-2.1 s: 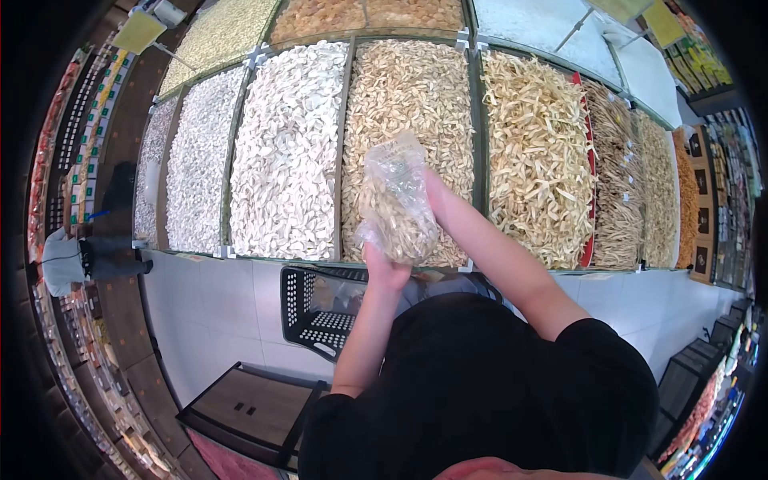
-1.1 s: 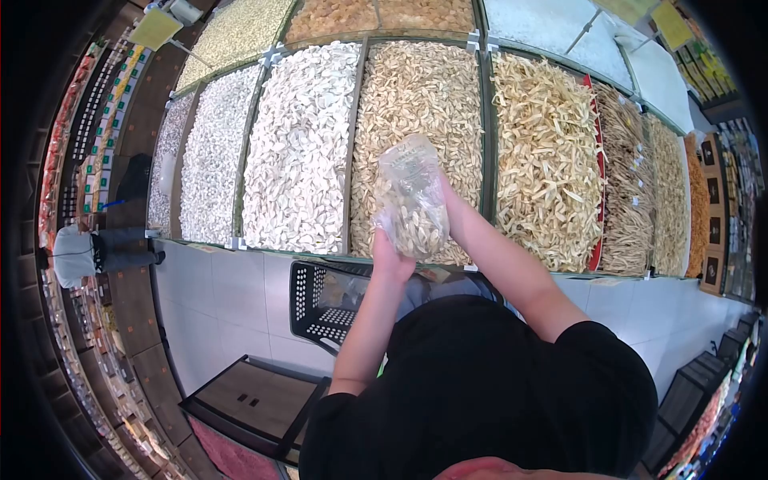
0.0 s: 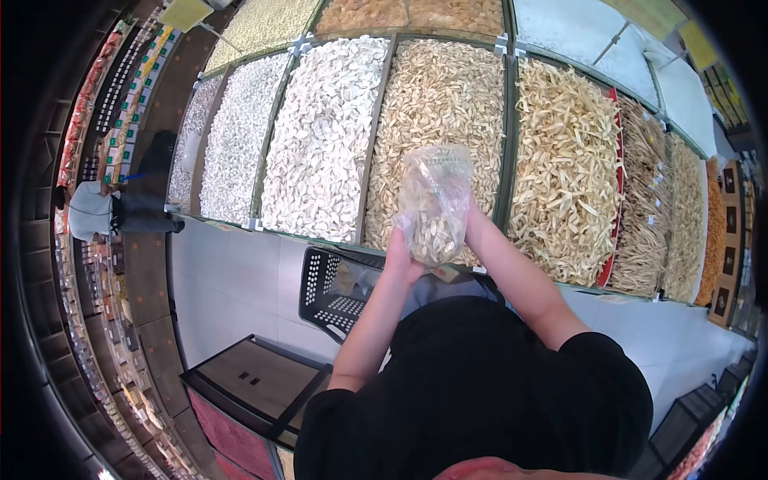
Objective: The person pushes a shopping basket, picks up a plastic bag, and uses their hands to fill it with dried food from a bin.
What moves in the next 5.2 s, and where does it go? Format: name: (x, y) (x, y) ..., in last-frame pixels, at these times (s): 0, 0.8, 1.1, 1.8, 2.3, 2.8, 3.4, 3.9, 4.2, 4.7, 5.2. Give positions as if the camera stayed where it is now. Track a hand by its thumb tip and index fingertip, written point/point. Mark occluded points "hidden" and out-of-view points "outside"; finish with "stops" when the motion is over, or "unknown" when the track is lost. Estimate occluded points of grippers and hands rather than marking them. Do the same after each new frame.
clear plastic bag of dried root slices: (436, 205) (435, 208) (433, 206) (437, 205) (433, 210) (423, 207) (415, 190) (415, 199) (425, 190) (433, 185) (438, 186)
left hand: (400, 213)/(424, 205) (395, 207)/(426, 198) (387, 210)/(417, 197) (391, 210)/(420, 195) (386, 214)/(415, 199) (379, 220)/(405, 199) (372, 188)/(400, 168) (376, 201)/(401, 182) (389, 193)/(410, 175) (398, 193)/(418, 178) (399, 202)/(431, 190)
right hand: (440, 165)/(421, 170) (442, 172)/(427, 174) (443, 168)/(427, 173) (445, 167)/(434, 172) (447, 166)/(433, 171) (439, 161)/(419, 162) (455, 215)/(436, 223) (465, 225)/(450, 232) (448, 212)/(437, 207) (446, 207)/(445, 193) (458, 197)/(451, 192)

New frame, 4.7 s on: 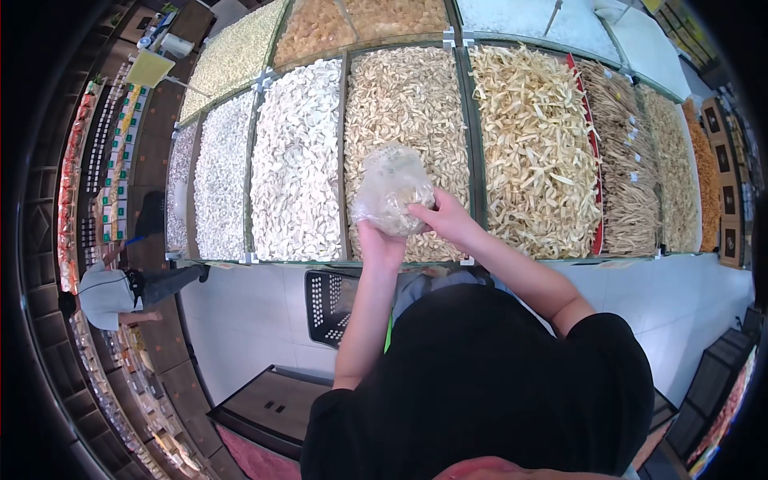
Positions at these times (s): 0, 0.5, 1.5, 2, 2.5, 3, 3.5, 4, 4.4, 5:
clear plastic bag of dried root slices: (394, 191) (400, 191) (403, 191) (401, 192) (398, 186) (385, 171) (361, 150) (372, 147) (377, 151) (386, 149)
left hand: (363, 205)/(381, 187) (366, 213)/(395, 196) (381, 206)/(395, 197) (381, 207)/(389, 195) (380, 196)/(389, 186) (363, 172)/(373, 164) (355, 155)/(365, 144) (360, 176)/(375, 167) (374, 212)/(384, 206) (398, 169)/(397, 164)
right hand: (408, 209)/(408, 195) (418, 197)/(413, 194) (430, 196)/(426, 195) (431, 192)/(424, 188) (430, 180)/(422, 171) (403, 169)/(411, 131) (382, 154)/(384, 149) (389, 134)/(393, 132) (393, 123)/(398, 120) (399, 128)/(404, 127)

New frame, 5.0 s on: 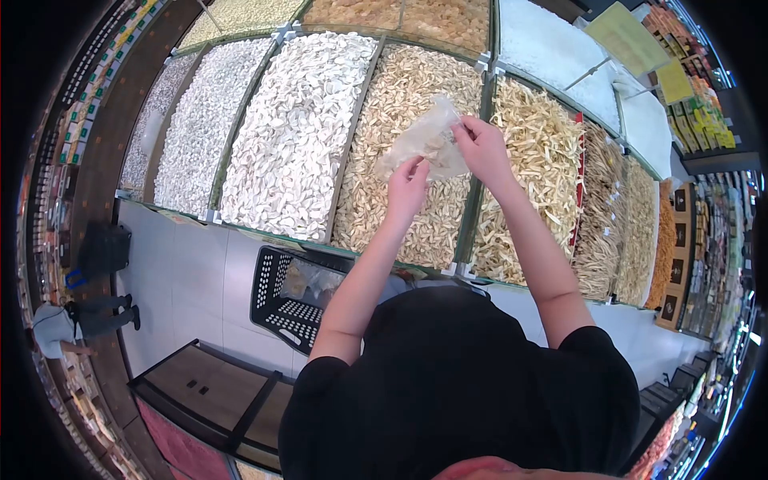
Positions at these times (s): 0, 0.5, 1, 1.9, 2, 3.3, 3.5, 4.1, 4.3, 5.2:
clear plastic bag of dried root slices: (426, 142) (433, 145) (435, 143) (432, 135) (443, 134) (454, 225) (472, 248) (477, 240) (470, 230) (527, 225)
left hand: (427, 164)/(423, 159) (424, 153)/(424, 153) (413, 154)/(415, 153) (406, 222)/(408, 219) (417, 227)/(421, 224) (428, 246)/(418, 229) (425, 246)/(421, 236) (416, 262)/(413, 260) (401, 266)/(399, 266) (360, 266)/(368, 255)
right hand: (456, 127)/(456, 127) (461, 129)/(460, 130) (458, 128)/(459, 131) (480, 115)/(471, 116) (499, 123)/(487, 119) (491, 238)/(490, 227) (499, 233)/(497, 223) (533, 223)/(533, 210) (535, 216)/(533, 203) (567, 216)/(554, 215)

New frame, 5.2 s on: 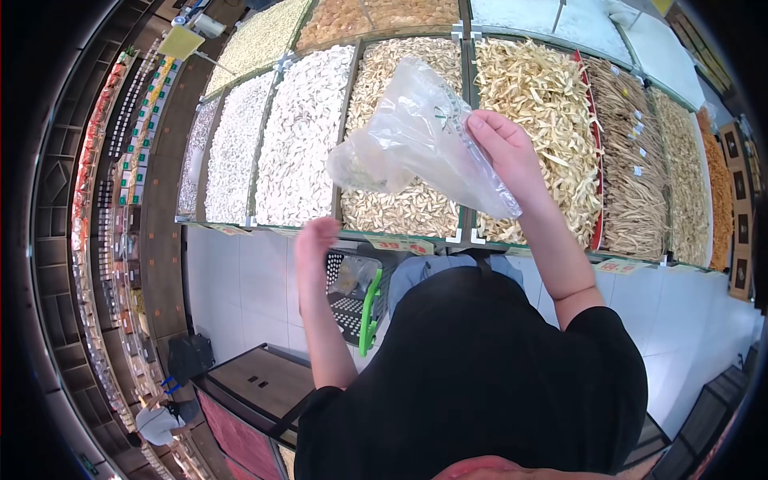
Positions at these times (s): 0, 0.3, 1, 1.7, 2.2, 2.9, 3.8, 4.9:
clear plastic bag of dried root slices: (420, 142) (407, 149) (381, 149) (380, 182) (356, 221) (284, 313) (320, 355) (360, 328)
left hand: (316, 224)/(332, 218) (391, 183)/(440, 165) (335, 176)/(339, 173) (304, 198)/(310, 190) (291, 237)/(301, 232) (296, 331)/(287, 326) (311, 367)/(301, 365) (373, 333)/(368, 335)
right hand: (472, 118)/(457, 122) (446, 133)/(430, 133) (457, 150)/(450, 148) (452, 179)/(448, 171) (424, 201)/(418, 207) (313, 307)/(288, 271) (336, 338)/(329, 335) (361, 319)/(362, 314)

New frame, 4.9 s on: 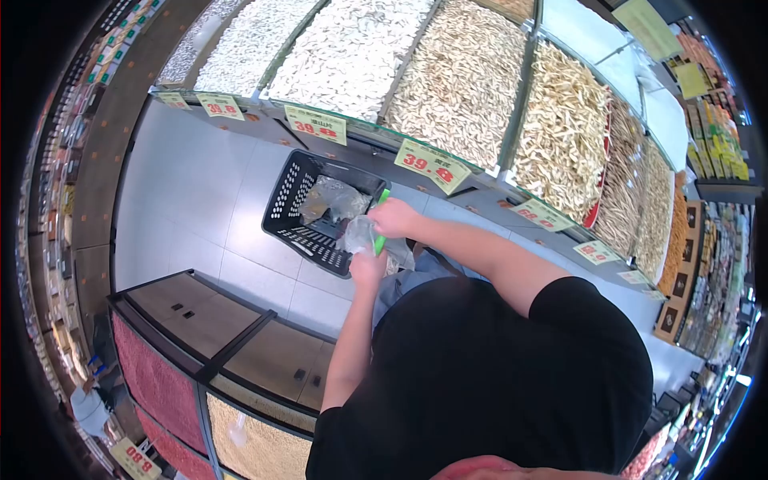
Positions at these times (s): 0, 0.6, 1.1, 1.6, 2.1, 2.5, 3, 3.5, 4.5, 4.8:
clear plastic bag of dried root slices: (370, 240) (381, 252) (394, 253) (415, 256) (454, 277) (483, 292) (505, 302) (533, 305) stops
black shopping basket with green handle: (325, 211) (344, 208) (354, 215) (365, 225) (392, 243) (415, 257) (438, 266) (468, 275) stops
left hand: (383, 249)/(372, 252) (396, 264)/(385, 263) (412, 264)/(398, 262) (431, 268)/(419, 267) (470, 291)/(459, 288) (496, 309)/(489, 308) (517, 318)/(510, 317) (541, 320)/(534, 320) stops
right hand: (379, 227)/(379, 222) (401, 245)/(402, 241) (413, 242)/(414, 238) (426, 245)/(427, 241) (473, 267)/(470, 264) (501, 284)/(499, 281) (523, 296)/(521, 292) (546, 298)/(544, 294) (554, 300)/(552, 298) (552, 300)/(550, 297)

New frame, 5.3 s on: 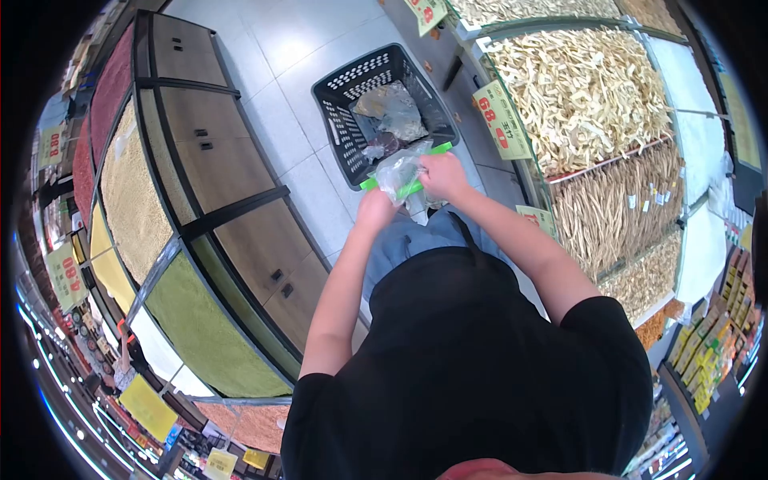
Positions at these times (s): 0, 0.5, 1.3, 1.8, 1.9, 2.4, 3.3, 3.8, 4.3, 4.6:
clear plastic bag of dried root slices: (402, 175) (402, 177) (413, 194) (429, 213) (434, 225) (444, 272) (467, 309) (467, 314) (455, 294) (442, 271)
black shopping basket with green handle: (384, 116) (366, 123) (408, 137) (428, 171) (430, 180) (440, 227) (482, 275) (481, 280) (449, 259) (432, 232)
left hand: (404, 199)/(398, 193) (402, 201)/(391, 200) (421, 216)/(410, 205) (432, 238)/(424, 224) (436, 247)/(428, 233) (446, 291)/(439, 280) (467, 319)/(457, 313) (472, 326)/(465, 319) (459, 311)/(453, 303) (445, 291)/(440, 283)
right hand: (424, 174)/(427, 169) (422, 174)/(425, 170) (437, 195)/(439, 190) (452, 217)/(454, 213) (456, 226)/(459, 221) (466, 277)/(469, 272) (488, 314)/(489, 309) (489, 317)/(490, 312) (478, 298)/(480, 291) (467, 275)/(468, 268)

